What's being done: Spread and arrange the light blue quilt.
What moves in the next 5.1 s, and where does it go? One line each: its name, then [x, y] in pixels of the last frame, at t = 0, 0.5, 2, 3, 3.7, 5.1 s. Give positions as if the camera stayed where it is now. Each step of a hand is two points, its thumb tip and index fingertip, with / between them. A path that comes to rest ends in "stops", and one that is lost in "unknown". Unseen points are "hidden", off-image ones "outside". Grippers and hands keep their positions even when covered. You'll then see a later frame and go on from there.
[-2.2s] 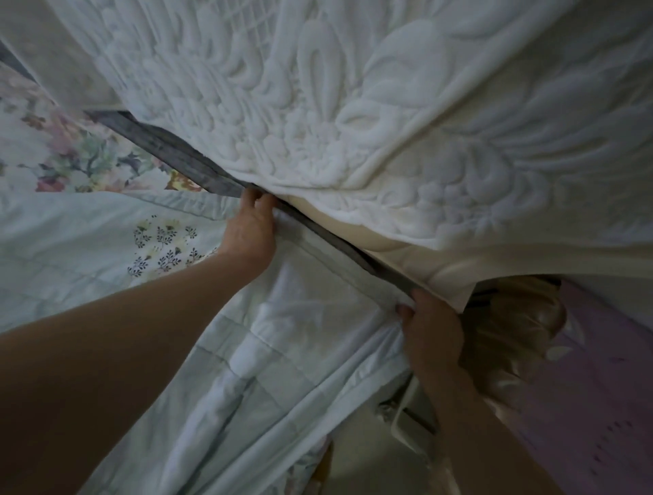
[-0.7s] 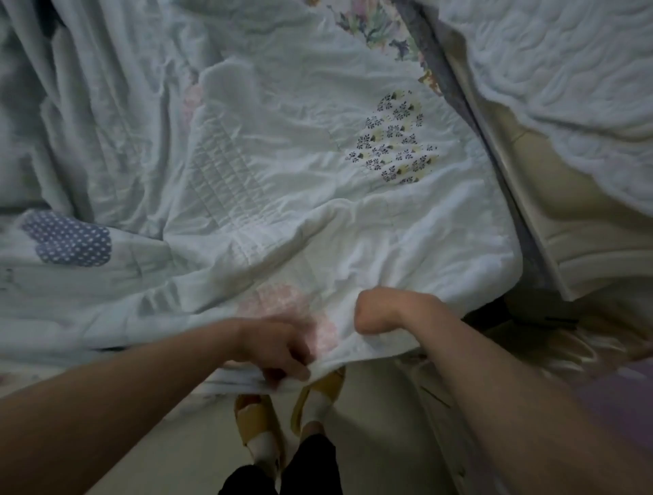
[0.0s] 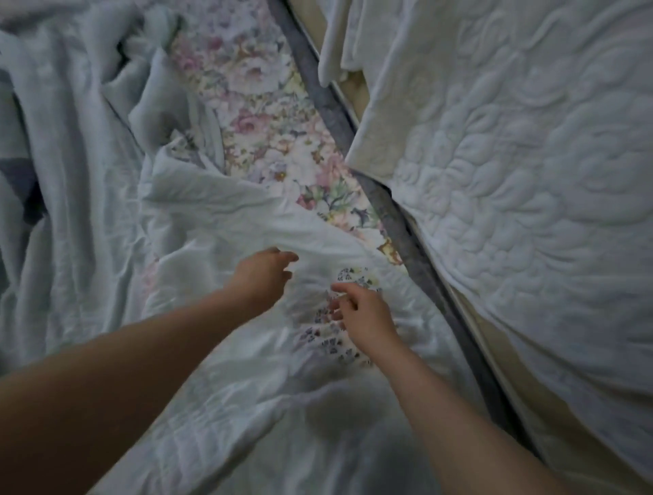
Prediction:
light blue quilt with heart patches: [184, 270] [222, 275] [254, 206] [234, 128] [199, 98] [181, 102]
left hand: [288, 276]/[296, 261] [247, 199]/[244, 199] [269, 122]/[275, 106] [272, 28]/[281, 24] [250, 88]/[245, 74] [251, 100]/[252, 86]
right hand: [344, 304]/[327, 293] [302, 244]/[300, 252] [293, 132]/[292, 115] [265, 136]/[274, 118] [277, 106]/[273, 93] [261, 96]/[262, 85]

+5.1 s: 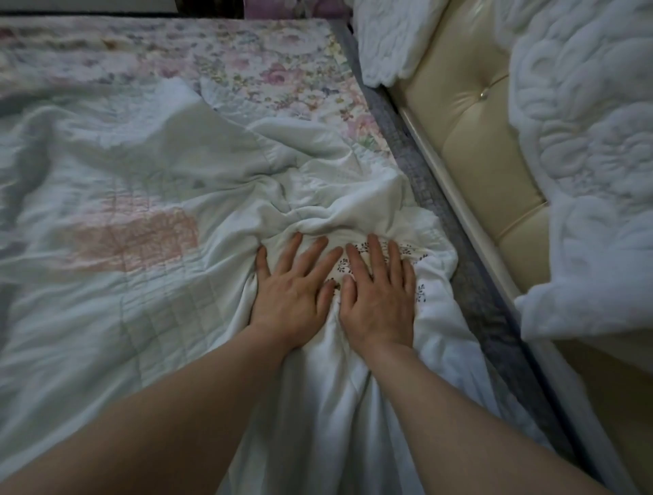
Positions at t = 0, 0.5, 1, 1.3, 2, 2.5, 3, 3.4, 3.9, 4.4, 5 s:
light blue quilt with heart patches: [204, 276] [188, 249] [240, 203] [238, 192] [236, 187] [203, 170] [178, 109] [206, 143] [196, 140] [220, 102] [216, 117]
left hand: [330, 281]/[335, 248] [296, 241]/[282, 206] [232, 165]/[228, 151] [230, 162]/[228, 155] [221, 153]/[216, 160] [149, 123]/[136, 110] outside [178, 74]/[163, 46] [174, 88]/[166, 73] [155, 75]/[141, 63] [173, 78]/[168, 73]
right hand: [350, 275]/[352, 247] [353, 273]/[356, 243] [346, 218]/[342, 207] [276, 133]/[297, 108] [274, 132]/[288, 125] [273, 128]/[285, 123] [272, 129]/[288, 120] [270, 131]/[287, 126] [271, 128]/[290, 123] outside [259, 69]/[273, 59]

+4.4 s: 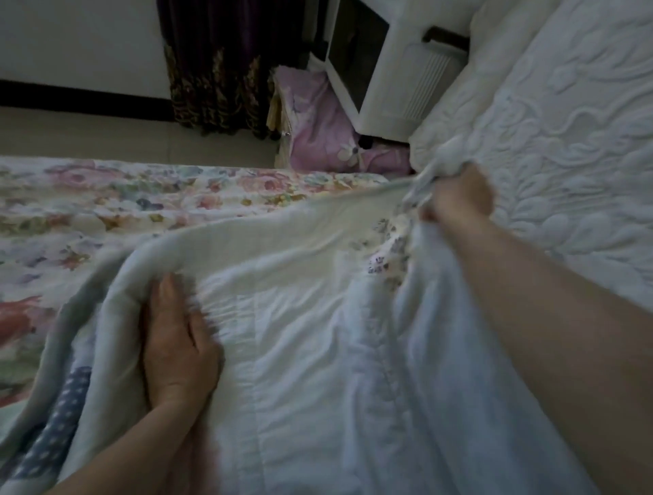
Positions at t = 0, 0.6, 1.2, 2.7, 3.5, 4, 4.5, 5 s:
light blue quilt with heart patches: [296, 352] [273, 347] [293, 350] outside outside outside hidden hidden
left hand: [192, 307]/[166, 277] [217, 302]/[203, 277] [220, 302]/[200, 274] outside/[318, 470] outside outside unknown
right hand: [417, 200]/[425, 197] [331, 265]/[342, 244] [442, 223]/[436, 221] outside outside unknown

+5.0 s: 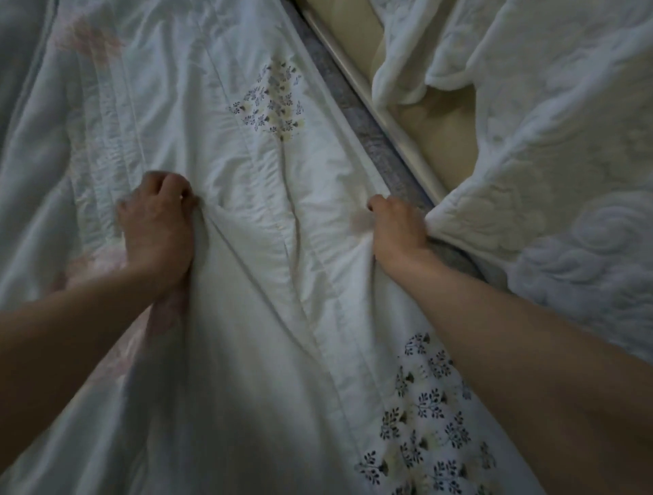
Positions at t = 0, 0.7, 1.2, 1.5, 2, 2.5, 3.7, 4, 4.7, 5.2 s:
light blue quilt with heart patches: [245, 245] [250, 248] [257, 272] [263, 290] [261, 391] outside outside outside outside outside
left hand: [185, 198]/[185, 196] [211, 193]/[193, 188] [207, 177]/[197, 166] [271, 250]/[241, 214] outside/[295, 436] outside outside unknown
right hand: [384, 209]/[376, 201] [346, 168]/[359, 167] [339, 173]/[333, 158] [311, 270]/[321, 237] outside/[357, 471] outside outside outside unknown

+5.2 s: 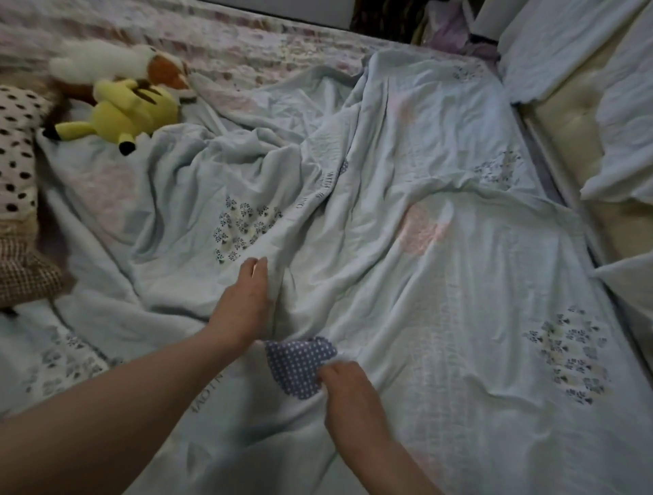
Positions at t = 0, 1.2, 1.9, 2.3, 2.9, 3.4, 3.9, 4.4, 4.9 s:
light blue quilt with heart patches: [332, 265] [337, 195] [370, 167] [374, 149] [365, 161] [369, 159] [367, 180] [333, 203] [377, 198]
left hand: [265, 301]/[263, 263] [281, 145]/[278, 132] unknown
right hand: [332, 404]/[312, 393] [345, 225]/[359, 213] [355, 199]/[370, 194] [358, 196]/[367, 196] [356, 194]/[370, 190] [355, 196]/[369, 190] [353, 198]/[368, 191] [346, 214]/[360, 200] [451, 222]/[455, 199]

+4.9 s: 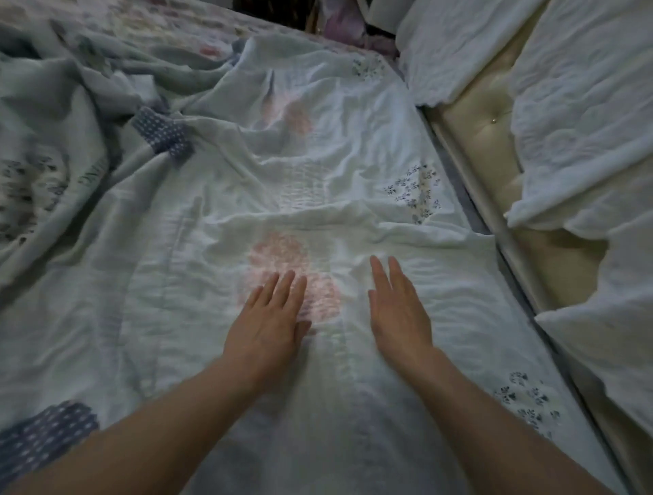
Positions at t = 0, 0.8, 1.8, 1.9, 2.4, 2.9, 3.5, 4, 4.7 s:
light blue quilt with heart patches: [265, 255] [366, 248] [344, 195] [340, 195] [336, 203] [354, 227] [364, 342] [256, 448] outside
left hand: [308, 311]/[301, 272] [410, 229]/[398, 227] [409, 228]/[391, 203] [409, 229]/[391, 204] [408, 227]/[393, 209] [419, 232]/[412, 220] [405, 414]/[382, 350] outside unknown
right hand: [374, 289]/[375, 253] [446, 191]/[461, 191] [400, 132]/[394, 132] [398, 130]/[394, 132] [398, 163]/[400, 151] [418, 210]/[428, 196] [451, 400]/[448, 357] outside/[407, 481] unknown

